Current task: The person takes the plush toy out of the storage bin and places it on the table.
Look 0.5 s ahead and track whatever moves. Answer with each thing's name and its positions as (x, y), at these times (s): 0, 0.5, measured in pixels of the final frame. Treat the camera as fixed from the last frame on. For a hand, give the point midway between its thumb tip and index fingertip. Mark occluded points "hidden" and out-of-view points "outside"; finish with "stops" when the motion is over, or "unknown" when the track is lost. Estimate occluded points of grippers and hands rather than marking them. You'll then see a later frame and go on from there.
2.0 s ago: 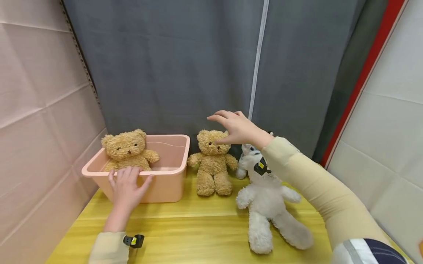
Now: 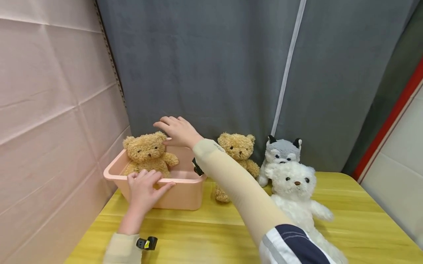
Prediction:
pink plastic storage bin: (160, 178) (156, 188)
left hand: (166, 185) (163, 197)

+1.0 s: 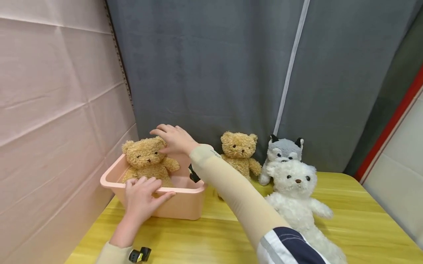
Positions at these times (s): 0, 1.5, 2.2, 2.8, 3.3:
tan teddy bear: (148, 169) (150, 172) (151, 171) (156, 167) (157, 149)
right hand: (152, 143) (145, 161) (143, 160) (150, 149) (150, 124)

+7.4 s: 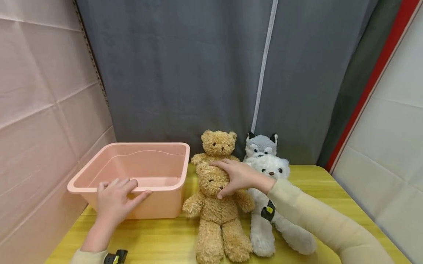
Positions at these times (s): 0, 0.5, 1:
right hand: (212, 180) (214, 174) (220, 170)

